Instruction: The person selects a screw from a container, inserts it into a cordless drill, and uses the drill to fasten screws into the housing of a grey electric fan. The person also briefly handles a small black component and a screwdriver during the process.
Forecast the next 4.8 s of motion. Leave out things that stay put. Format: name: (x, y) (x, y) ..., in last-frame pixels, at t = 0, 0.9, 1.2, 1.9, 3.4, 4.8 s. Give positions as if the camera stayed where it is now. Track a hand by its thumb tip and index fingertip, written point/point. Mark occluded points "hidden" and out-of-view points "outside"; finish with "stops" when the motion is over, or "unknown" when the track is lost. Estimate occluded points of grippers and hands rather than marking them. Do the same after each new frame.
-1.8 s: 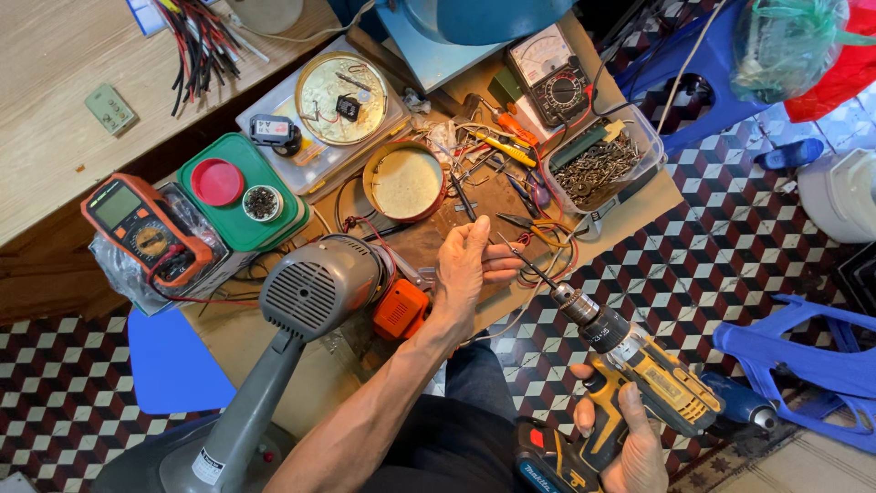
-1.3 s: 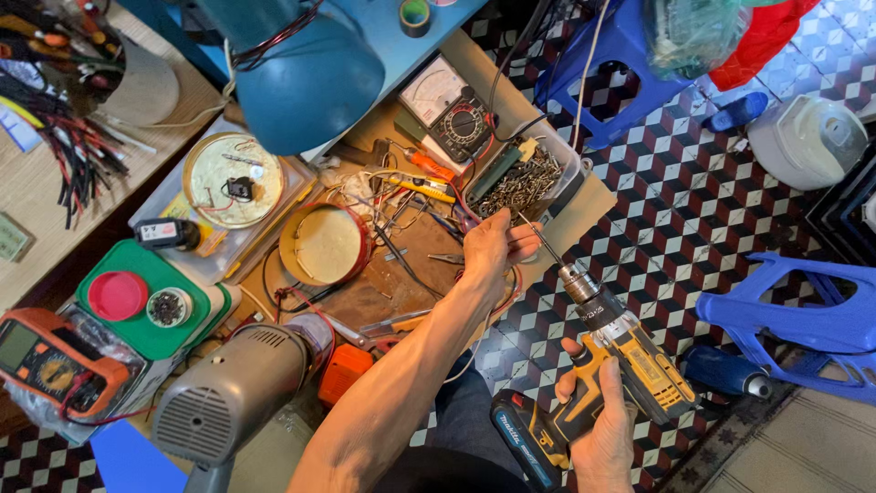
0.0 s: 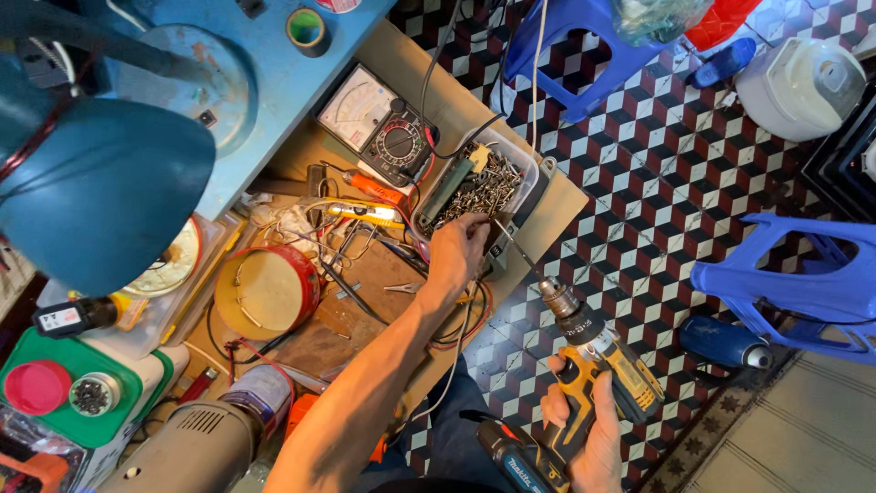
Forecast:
yellow and black cordless drill: (600, 364) (621, 345) (621, 341) (630, 345) (629, 337) (626, 338)
left hand: (485, 229)/(484, 221) (467, 217)/(473, 218) (462, 222)/(469, 220) (484, 205)/(497, 189) (483, 217)/(476, 192) (498, 202)/(493, 193)
right hand: (608, 374)/(561, 357) (628, 352)/(589, 335) (626, 350)/(582, 336) (639, 353)/(598, 337) (636, 342)/(594, 325) (632, 346)/(592, 330)

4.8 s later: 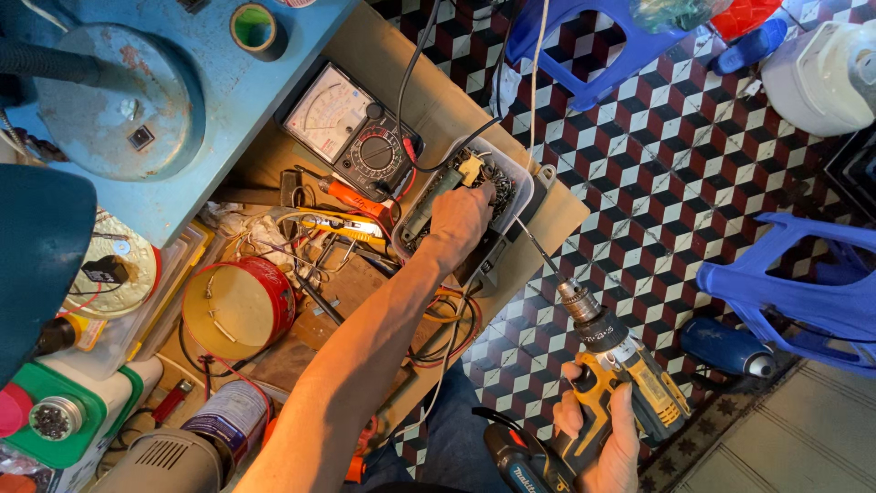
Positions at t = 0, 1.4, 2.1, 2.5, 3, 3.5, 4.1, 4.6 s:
yellow and black cordless drill: (623, 373) (491, 385) (462, 390) (449, 398) (442, 399) (432, 398) (436, 396) (415, 413)
small metal screw: hidden (298, 323) (283, 323) (285, 322) (285, 330) (274, 336) (287, 342) (325, 357)
left hand: (491, 208)/(487, 198) (292, 345)/(301, 323) (277, 345)/(300, 322) (286, 343)/(307, 328) (279, 348)/(302, 331) (263, 357)/(291, 332) (281, 358)/(307, 334) (301, 356)/(315, 345)
right hand: (629, 384)/(586, 359) (492, 395)/(466, 368) (466, 404)/(441, 385) (450, 414)/(427, 394) (442, 419)/(424, 394) (436, 416)/(415, 397) (437, 416)/(421, 396) (394, 442)/(399, 413)

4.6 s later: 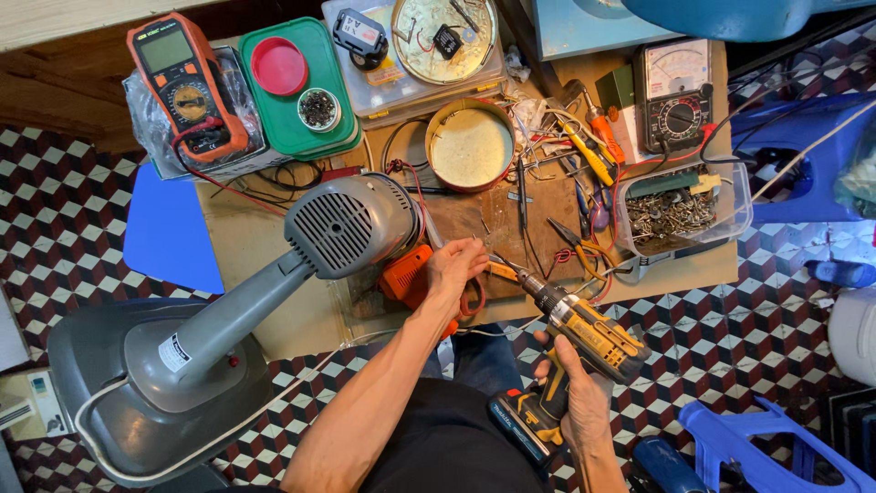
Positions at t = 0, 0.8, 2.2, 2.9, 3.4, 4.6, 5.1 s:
yellow and black cordless drill: (586, 333) (600, 352) (687, 325) (477, 282) (385, 269) (309, 208) (316, 230)
small metal screw: (489, 252) (471, 233) (416, 222) (336, 212) (322, 213) hidden hidden
left hand: (479, 236)/(481, 238) (464, 239)/(471, 238) (415, 238)/(434, 230) (334, 243)/(354, 222) (317, 242)/(341, 219) (355, 286)/(291, 182) (350, 281)/(286, 186)
right hand: (560, 340)/(557, 326) (569, 367)/(567, 346) (549, 321)/(553, 289) (412, 348)/(404, 279) (354, 351)/(347, 269) (288, 319)/(296, 230) (282, 348)/(307, 252)

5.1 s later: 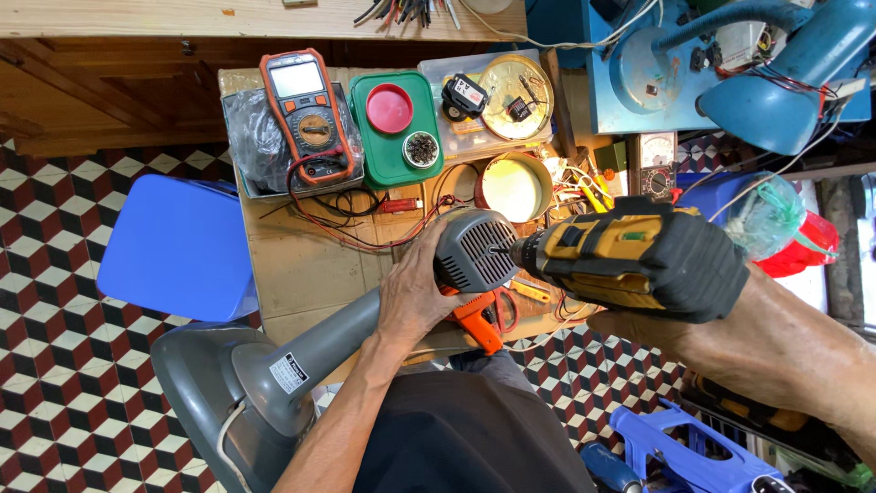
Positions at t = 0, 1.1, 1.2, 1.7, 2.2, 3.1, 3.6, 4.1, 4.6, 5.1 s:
yellow and black cordless drill: (623, 256) (612, 279) (613, 277) (614, 266) (630, 265) (614, 286) (651, 291) (687, 308) (587, 254) (594, 252)
left hand: (480, 300)/(440, 220) (481, 302)/(438, 218) (482, 301)/(442, 218) (481, 302)/(441, 217) (477, 301)/(445, 222) (479, 304)/(441, 228) (486, 303)/(442, 228) (493, 317)/(442, 222) (498, 300)/(431, 221) (493, 282)/(443, 209)
right hand: (598, 333)/(584, 271) (603, 351)/(580, 288) (613, 359)/(585, 301) (607, 343)/(579, 295) (607, 335)/(577, 282) (600, 349)/(589, 298) (613, 350)/(592, 285) (657, 320)/(660, 315) (576, 253)/(564, 259) (526, 258)/(523, 232)

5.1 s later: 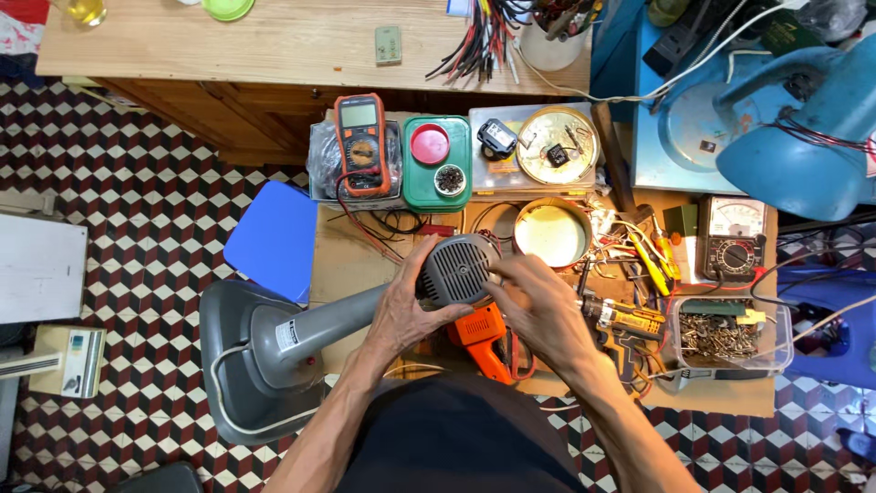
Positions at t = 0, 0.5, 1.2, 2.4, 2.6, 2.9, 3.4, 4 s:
small black headlamp with white label: (497, 138) (497, 138) (497, 138) (542, 282) (523, 328) (494, 345) (509, 340) (500, 345)
right hand: (492, 292)/(494, 266) (468, 277)/(470, 266) (535, 170)/(542, 172) (518, 295)/(554, 239) (497, 329)/(540, 270) (480, 347)/(509, 293) (489, 344)/(536, 288) (483, 348)/(523, 290)

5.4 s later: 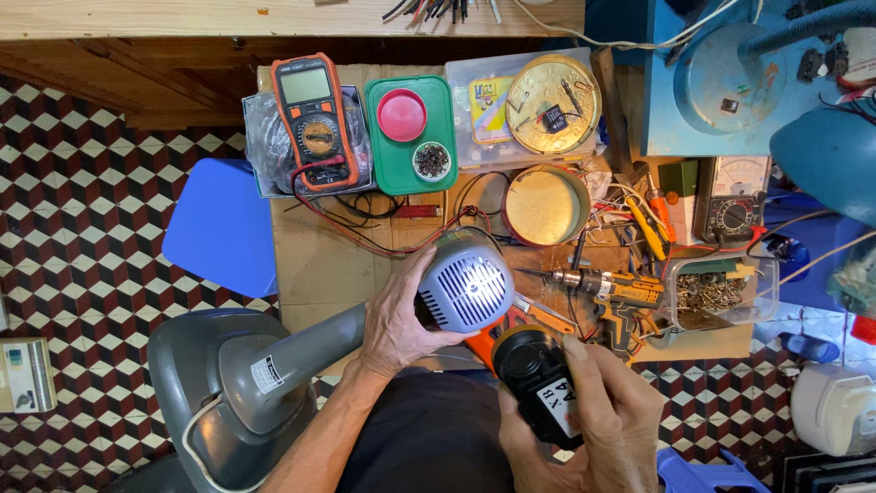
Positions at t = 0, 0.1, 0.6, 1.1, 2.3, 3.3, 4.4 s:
grey electric fan body: (328, 341) (329, 341) (329, 341) (327, 341) (324, 324) (320, 333) (319, 332)
small black headlamp with white label: (539, 383) (539, 384) (534, 391) (538, 396) (465, 92) (473, 97) (473, 97)
right hand: (512, 400)/(569, 335) (511, 399)/(564, 335) (505, 399)/(558, 341) (510, 406)/(568, 345) (458, 116)/(475, 62) (525, 122)/(529, 117) (507, 102)/(515, 98)

